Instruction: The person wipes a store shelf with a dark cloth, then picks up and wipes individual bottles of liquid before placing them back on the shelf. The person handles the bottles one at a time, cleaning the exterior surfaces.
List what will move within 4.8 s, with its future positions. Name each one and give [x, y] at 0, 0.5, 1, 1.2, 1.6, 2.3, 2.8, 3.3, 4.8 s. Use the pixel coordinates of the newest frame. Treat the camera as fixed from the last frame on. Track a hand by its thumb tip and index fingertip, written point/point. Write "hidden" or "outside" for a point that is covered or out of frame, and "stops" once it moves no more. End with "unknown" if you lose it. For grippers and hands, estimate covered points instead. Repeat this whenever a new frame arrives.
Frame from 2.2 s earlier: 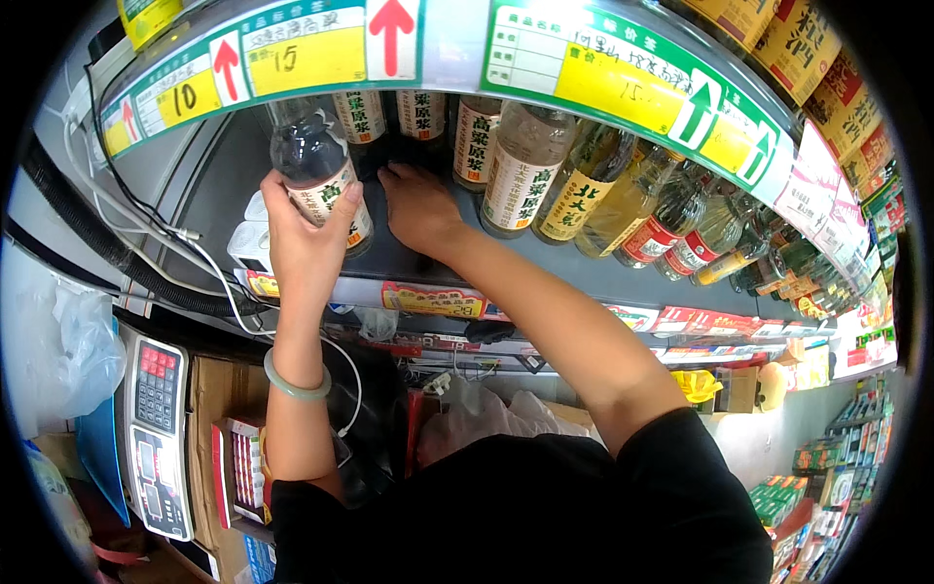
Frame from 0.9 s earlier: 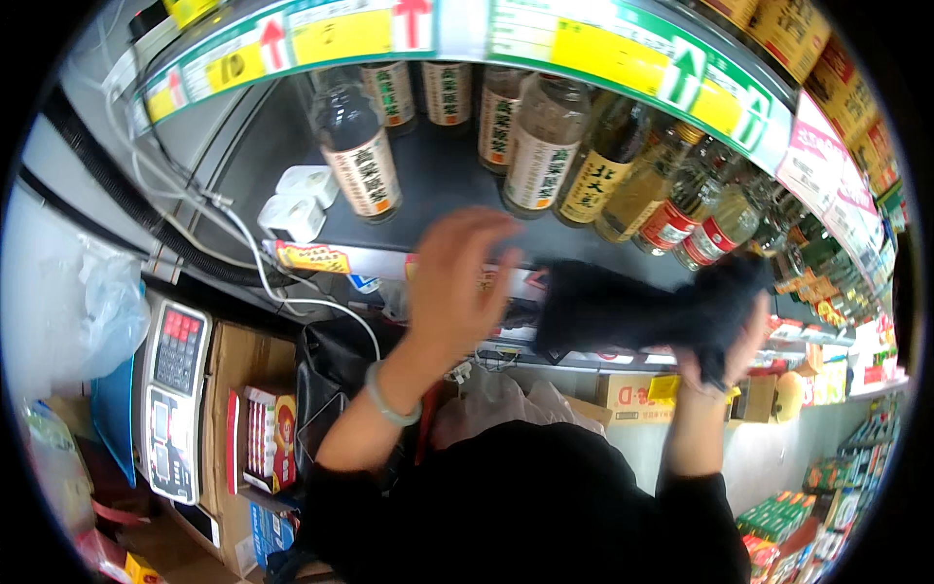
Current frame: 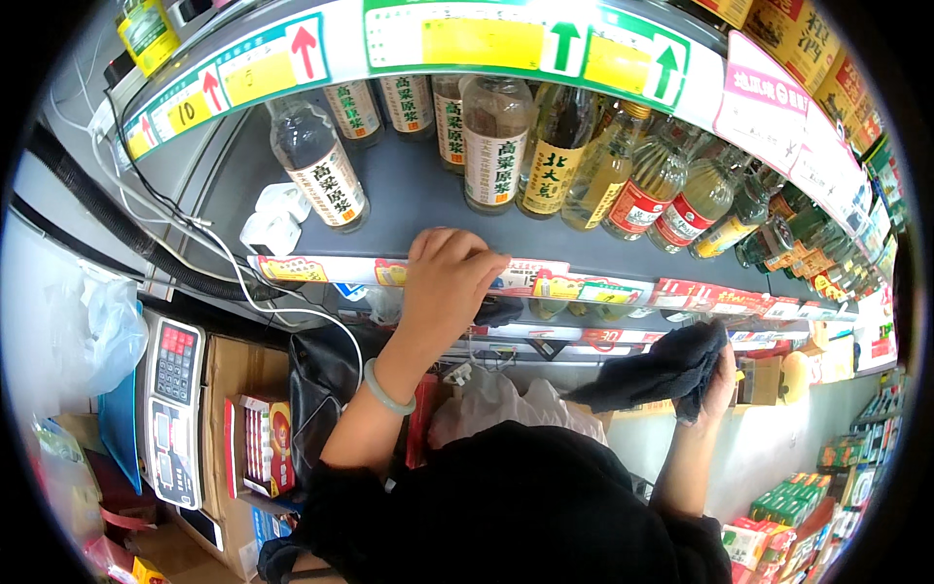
dark cloth: [660, 371] [647, 370] [625, 385] [619, 376] [585, 360] [611, 368] [596, 347] [425, 195] [401, 252]
clear bottle with white label: [318, 164] [318, 164] [318, 164] [318, 164] [318, 164] [318, 164] [318, 162] [320, 158] [332, 132]
left hand: [499, 267]/[502, 261] [494, 273]/[501, 253] [580, 376]/[587, 357] [573, 370]/[568, 370] [582, 382]/[579, 377] [486, 327]/[487, 305] [355, 183]/[277, 173] [360, 184]/[302, 167] [377, 140]/[315, 133]
right hand: [726, 337]/[710, 321] [706, 338]/[690, 326] [660, 344]/[640, 333] [656, 340]/[641, 327] [602, 357]/[603, 350] [637, 355]/[616, 338] [609, 350]/[606, 301] [387, 220]/[406, 189] [404, 225]/[405, 212]

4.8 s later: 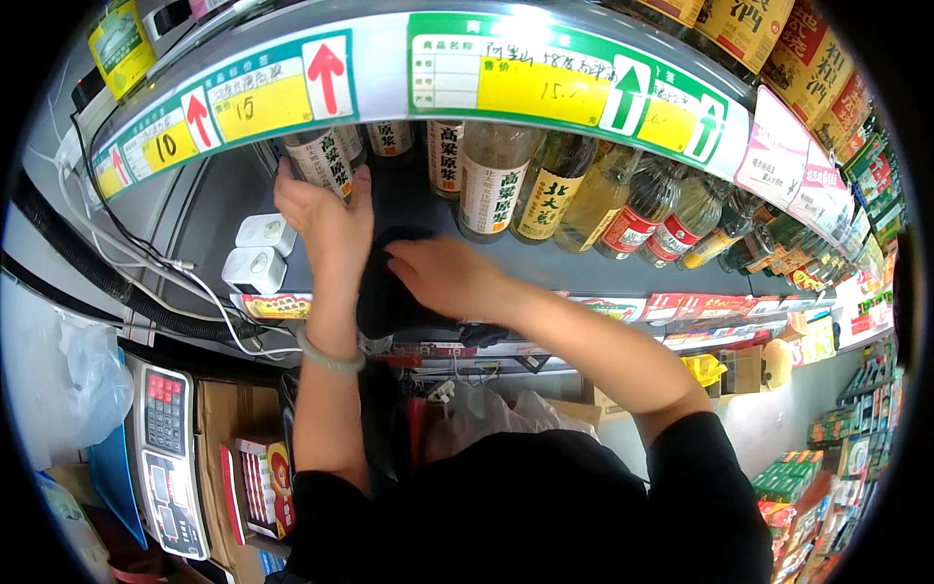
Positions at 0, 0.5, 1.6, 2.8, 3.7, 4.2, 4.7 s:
dark cloth: [394, 285] [502, 271] [416, 285] [460, 254] [433, 273] [450, 201] [457, 244]
clear bottle with white label: [493, 180] [487, 159] [302, 213] stops
clear bottle with white label: [445, 158] [445, 158] [445, 158] [425, 141] [369, 163] [383, 169] [383, 183]
clear bottle with white label: [390, 140] [390, 140] [390, 140] [390, 140] [390, 140] [390, 140] [442, 146]
left hand: [363, 167]/[297, 160] [508, 178]/[454, 134] [329, 213]/[259, 204] [451, 148]/[388, 138] [395, 174]/[315, 164] [420, 180]/[346, 167] [486, 65]/[485, 34]
right hand: [397, 257]/[395, 242] [540, 261]/[531, 222] [358, 225]/[369, 190] [462, 263]/[471, 228] [385, 188]/[389, 164] [440, 266]/[436, 225] [466, 278]/[471, 241]

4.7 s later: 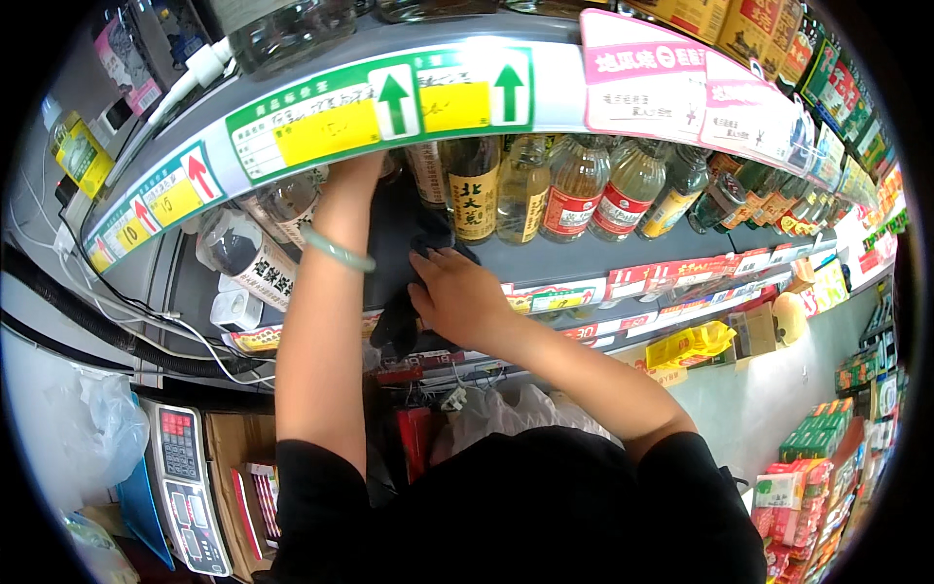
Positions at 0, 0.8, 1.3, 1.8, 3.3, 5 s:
dark cloth: [409, 255] [406, 283] [397, 248] [389, 238] [408, 219] [510, 269]
clear bottle with white label: [387, 166] [347, 216] [318, 322] [327, 332] [321, 321] [399, 185]
left hand: [399, 86]/[390, 58] [334, 195]/[287, 182] [287, 359]/[238, 347] [293, 377]/[244, 364] [295, 354]/[239, 344] [386, 115]/[369, 95]
right hand: [421, 286]/[423, 250] [428, 235]/[429, 208] [374, 181]/[376, 167] [368, 181]/[371, 163] [405, 242]/[407, 213] [538, 232]/[506, 231]

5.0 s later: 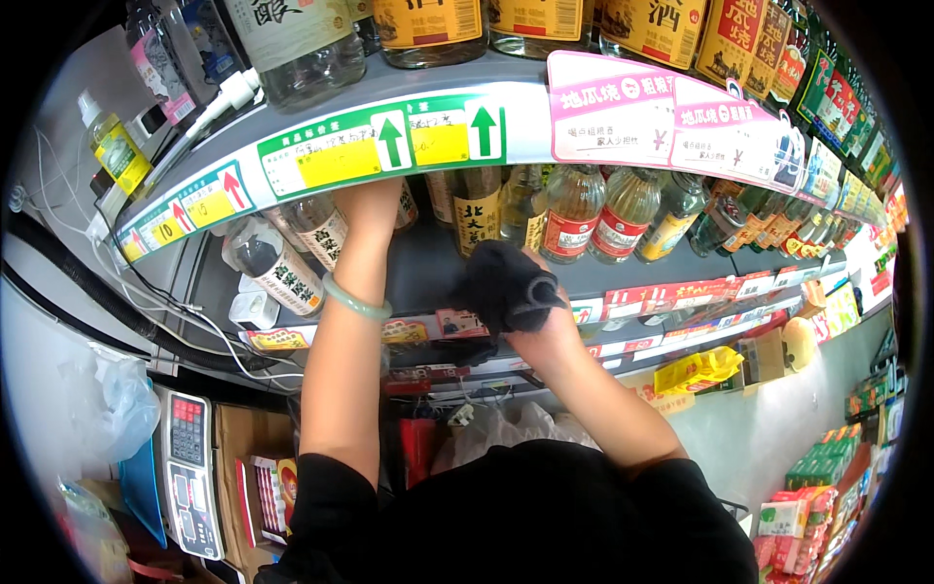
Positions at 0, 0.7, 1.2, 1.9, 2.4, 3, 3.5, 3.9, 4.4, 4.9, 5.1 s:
dark cloth: [504, 288] [611, 287] [612, 284] [485, 193] [458, 201] [460, 204] [462, 206] [471, 202] [483, 196] [464, 198] [456, 199]
clear bottle with white label: [403, 207] [386, 196] stops
yellow-label bottle with small bottle attached: [479, 209] [485, 206] [439, 221] [377, 241] stops
left hand: [391, 141]/[375, 122] [505, 170]/[444, 130] [448, 189]/[395, 148] [380, 226]/[315, 194] [377, 228]/[314, 197] [386, 229]/[319, 200] [388, 228]/[321, 199] [386, 228]/[321, 196] [386, 226]/[322, 195] [385, 225]/[318, 196] [390, 242]/[327, 210]
right hand: [530, 252]/[500, 251] [637, 263]/[611, 246] [650, 253]/[602, 244] [485, 191]/[494, 169] [464, 202]/[457, 184] [449, 161]/[455, 145] [458, 218]/[451, 205] [463, 190]/[464, 178] [487, 236]/[490, 212] [463, 185]/[459, 177] [466, 208]/[460, 200]

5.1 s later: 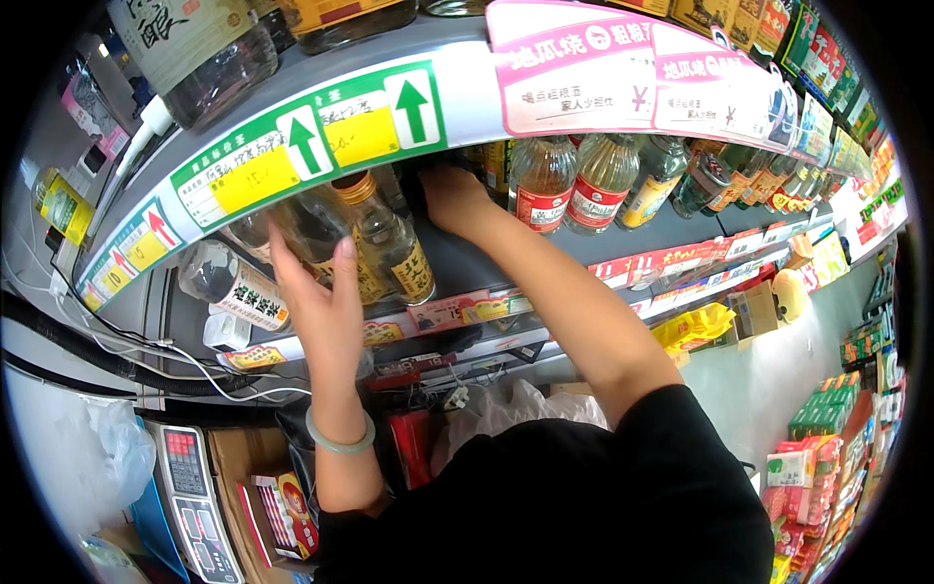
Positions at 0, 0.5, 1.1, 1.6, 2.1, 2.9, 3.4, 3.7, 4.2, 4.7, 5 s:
dark cloth: [420, 182] [487, 256] [615, 262] [629, 332] [630, 329] [623, 298] stops
dark cloth: hidden hidden hidden hidden hidden [454, 337] [461, 332] [472, 350] [497, 392] [536, 374] [531, 387]
yellow-label bottle with small bottle attached: [333, 245] [370, 233] [443, 178] [451, 181] [449, 170] stops
left hand: [349, 242]/[280, 218] [387, 248]/[319, 214] [450, 180]/[404, 144] [482, 216]/[421, 186] [472, 239]/[431, 198] [448, 349]/[431, 336] [462, 341]/[453, 334] [399, 316]/[411, 301] [475, 365]/[484, 375] [512, 382]/[502, 369] [536, 384]/[533, 363]
right hand: [433, 191]/[426, 182] [506, 251]/[486, 251] [652, 251]/[625, 235] [651, 312]/[625, 309] [642, 320]/[631, 316] [622, 323]/[620, 315] [567, 353]/[558, 351] [564, 353]/[552, 350] [514, 361]/[499, 368] [557, 368]/[546, 360] [558, 389]/[553, 382]

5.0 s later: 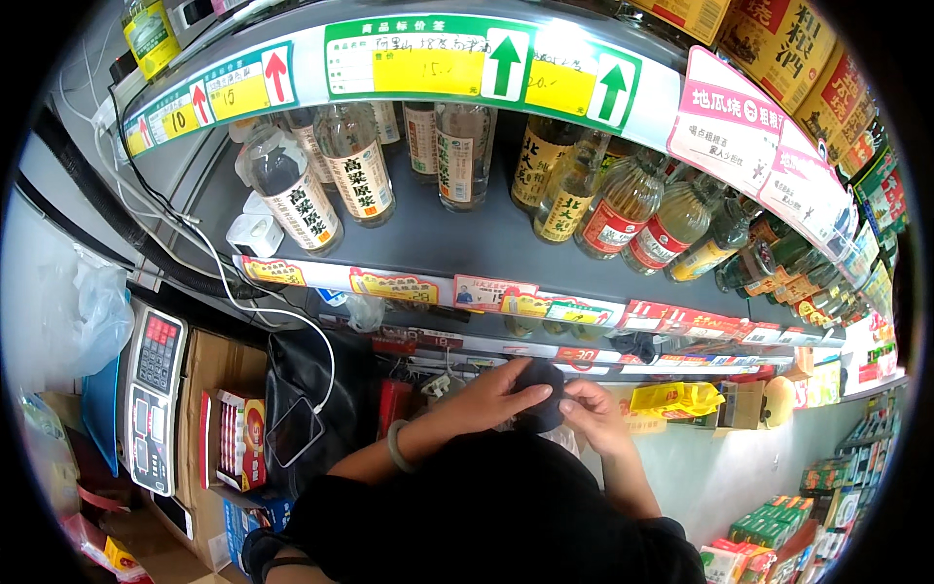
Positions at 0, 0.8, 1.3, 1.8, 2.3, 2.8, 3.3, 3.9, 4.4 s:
dark cloth: [539, 394] [581, 393] [564, 422] [597, 429] [601, 422] [605, 410] [630, 398] [621, 384] [591, 367]
clear bottle with white label: [420, 142] [420, 142] [420, 142] [416, 116] [440, 119] [476, 125] [534, 140] stops
clear bottle with white label: [463, 156] [463, 156] [463, 156] [463, 156] [463, 156] [463, 156] [483, 156] [450, 207] [546, 340]
left hand: [547, 392]/[547, 373] [571, 410]/[564, 384] [566, 435]/[565, 408] [387, 113]/[402, 97] [415, 101]/[438, 90] [435, 99]/[462, 95] [508, 186]/[461, 152] [472, 226]/[459, 204] [544, 420]/[517, 348]
right hand: [562, 405]/[558, 397] [599, 381]/[606, 373] [574, 399]/[574, 384] [612, 427]/[625, 419] [601, 423]/[616, 415] [627, 405]/[634, 399] [662, 396]/[650, 391] [661, 392]/[648, 362] [574, 365]/[580, 302]

